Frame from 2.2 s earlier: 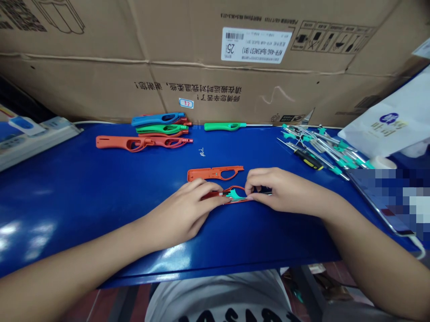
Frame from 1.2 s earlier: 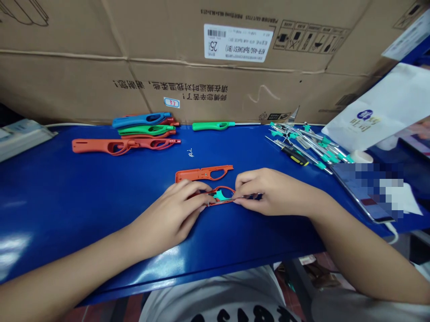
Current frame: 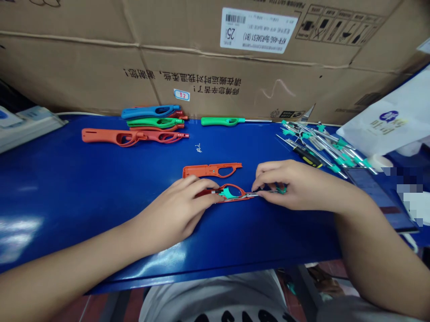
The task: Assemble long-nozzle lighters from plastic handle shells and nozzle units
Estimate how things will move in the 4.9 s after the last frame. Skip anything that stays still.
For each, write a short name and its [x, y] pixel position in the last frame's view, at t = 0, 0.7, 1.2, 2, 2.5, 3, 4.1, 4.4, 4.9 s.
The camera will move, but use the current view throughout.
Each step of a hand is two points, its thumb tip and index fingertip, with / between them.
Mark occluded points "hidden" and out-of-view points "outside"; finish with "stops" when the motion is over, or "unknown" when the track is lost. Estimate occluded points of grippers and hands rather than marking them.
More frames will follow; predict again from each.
orange handle cover shell: [211, 170] [212, 170] [223, 171] [226, 171] [231, 166] [230, 165] [219, 194] stops
left hand: [208, 203]/[228, 200] [210, 202]/[229, 192] [209, 201]/[219, 199] [211, 203]/[222, 194] [213, 206]/[227, 194] [209, 199]/[224, 185] [204, 204]/[210, 195] [203, 204]/[209, 197] [202, 203]/[206, 197]
right hand: [263, 193]/[255, 198] [247, 175]/[231, 175] [241, 177]/[244, 177] [248, 165]/[235, 160] [247, 163]/[239, 157] [246, 162]/[237, 158] [233, 203]/[225, 191] stops

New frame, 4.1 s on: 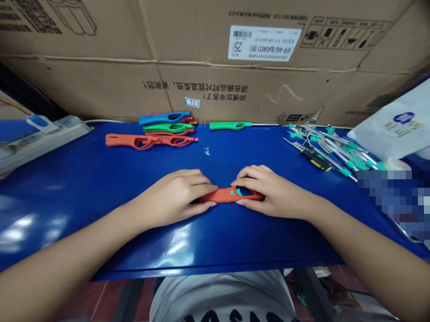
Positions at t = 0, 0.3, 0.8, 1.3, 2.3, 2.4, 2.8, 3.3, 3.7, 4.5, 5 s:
orange lighter body with metal nozzle: [228, 199] [228, 199] [228, 199] [227, 199] [228, 198] [227, 198] [227, 197] [228, 197] [225, 185] [223, 183] [227, 188]
orange handle cover shell: [227, 194] [227, 194] [227, 194] [226, 194] [226, 194] [226, 194] [226, 194] [227, 194] [225, 182] [223, 180] [227, 187]
left hand: [212, 203]/[218, 195] [212, 203]/[217, 197] [211, 202]/[214, 197] [211, 203]/[214, 198] [213, 203]/[218, 193] [213, 203]/[218, 195] [215, 202]/[217, 189] [221, 202]/[221, 197] [215, 192]/[214, 185] [212, 189]/[211, 183] [219, 196]/[220, 188]
right hand: [240, 202]/[232, 192] [239, 203]/[232, 192] [239, 202]/[231, 191] [239, 203]/[229, 191] [239, 200]/[229, 188] [238, 201]/[228, 188] [236, 201]/[230, 186] [237, 202]/[234, 196] [243, 188]/[237, 178] [247, 184]/[248, 181] [243, 193]/[245, 189]

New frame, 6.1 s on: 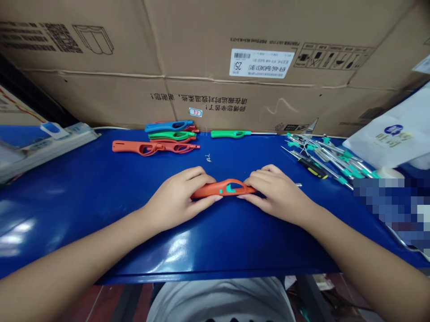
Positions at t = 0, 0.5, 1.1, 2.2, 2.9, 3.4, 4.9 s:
orange lighter body with metal nozzle: [224, 190] [222, 194] [224, 192] [230, 197] [222, 192] [213, 172] [220, 190]
orange handle cover shell: [222, 188] [222, 194] [224, 194] [230, 199] [222, 194] [213, 174] [220, 192]
left hand: [219, 197]/[217, 187] [218, 199]/[217, 194] [222, 202]/[222, 190] [221, 206]/[233, 195] [220, 200]/[224, 190] [211, 179]/[210, 171] [219, 197]/[222, 188]
right hand: [240, 196]/[244, 192] [243, 198]/[243, 195] [248, 197]/[239, 189] [240, 203]/[233, 195] [242, 201]/[243, 193] [265, 173]/[264, 171] [252, 190]/[249, 187]

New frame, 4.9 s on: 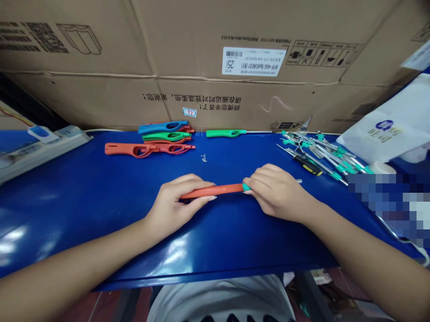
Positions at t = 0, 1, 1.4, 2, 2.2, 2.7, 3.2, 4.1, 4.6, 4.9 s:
orange lighter body with metal nozzle: [215, 191] [225, 187] [222, 188] [223, 191] [224, 193] [232, 196] [231, 198] [235, 201] stops
black and yellow screwdriver: [304, 162] [304, 162] [304, 162] [300, 159] [299, 158] [259, 157] [227, 159] [244, 165] [252, 171] [249, 173]
left hand: [215, 198]/[217, 188] [212, 197]/[218, 183] [206, 194]/[212, 183] [206, 196]/[210, 189] [207, 198]/[211, 191] [218, 204]/[222, 192] [214, 206]/[221, 193] [220, 216]/[225, 196] [220, 209]/[227, 197] [221, 210]/[225, 207]
right hand: [247, 189]/[244, 187] [256, 180]/[251, 181] [256, 176]/[254, 179] [274, 161]/[274, 160] [298, 164]/[300, 155] [263, 155]/[263, 162] [232, 154]/[236, 165] [255, 140]/[250, 151] [258, 141]/[258, 157] [254, 144]/[255, 160]

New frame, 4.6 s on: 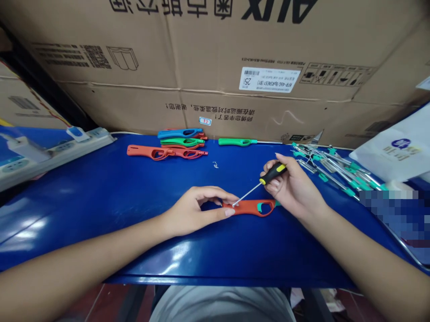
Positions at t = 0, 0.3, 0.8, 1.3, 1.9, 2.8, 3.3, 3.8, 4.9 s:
black and yellow screwdriver: [266, 179] [263, 181] [268, 180] [273, 173] [269, 175] [261, 184] [270, 180] [258, 194] [257, 196]
left hand: [233, 213]/[240, 202] [234, 215]/[237, 212] [234, 212]/[235, 211] [233, 211]/[233, 210] [234, 213]/[233, 212] [235, 220]/[235, 220] [230, 223]/[237, 197] [237, 231]/[242, 210] [236, 229]/[233, 221]
right hand: [273, 152]/[271, 167] [268, 154]/[268, 169] [283, 153]/[276, 158] [275, 169]/[296, 142] [270, 174]/[287, 147] [267, 191]/[278, 151] [269, 187]/[297, 152] [254, 202]/[277, 169] [256, 206]/[281, 172]

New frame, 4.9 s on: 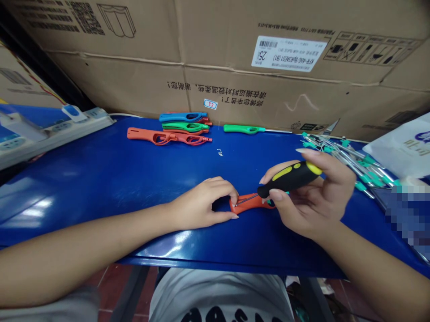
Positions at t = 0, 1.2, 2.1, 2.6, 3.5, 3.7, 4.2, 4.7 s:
black and yellow screwdriver: [279, 182] [268, 187] [265, 174] [263, 181] [262, 178] [270, 186] [258, 178] [271, 189]
left hand: [240, 218]/[237, 209] [240, 218]/[237, 202] [234, 217]/[239, 203] [236, 216]/[241, 202] [237, 217]/[244, 202] stops
right hand: [266, 195]/[306, 157] [259, 202]/[280, 165] [283, 179]/[258, 142] [274, 183]/[259, 154] [272, 184]/[255, 152] [260, 191]/[259, 160] [265, 187]/[250, 154] [255, 195]/[252, 165]

